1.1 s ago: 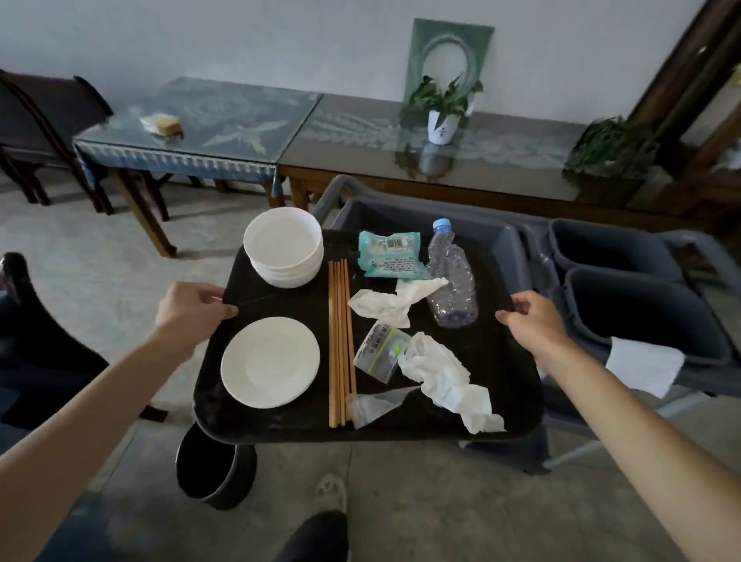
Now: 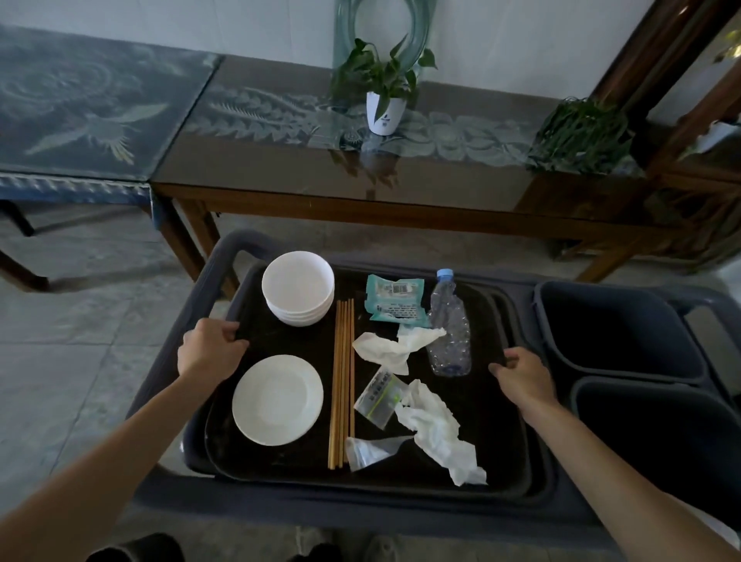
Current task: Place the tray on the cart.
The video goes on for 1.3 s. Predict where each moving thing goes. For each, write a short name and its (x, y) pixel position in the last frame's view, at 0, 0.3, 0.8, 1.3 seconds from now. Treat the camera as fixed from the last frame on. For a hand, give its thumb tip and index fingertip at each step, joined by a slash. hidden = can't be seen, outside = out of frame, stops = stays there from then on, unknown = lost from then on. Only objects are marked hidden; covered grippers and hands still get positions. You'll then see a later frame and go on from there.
left hand: (245, 341)/(235, 325) (245, 341)/(235, 325) (218, 296)/(245, 324) (272, 324)/(258, 311)
right hand: (492, 365)/(499, 359) (486, 363)/(497, 354) (531, 335)/(502, 348) (543, 306)/(527, 309)

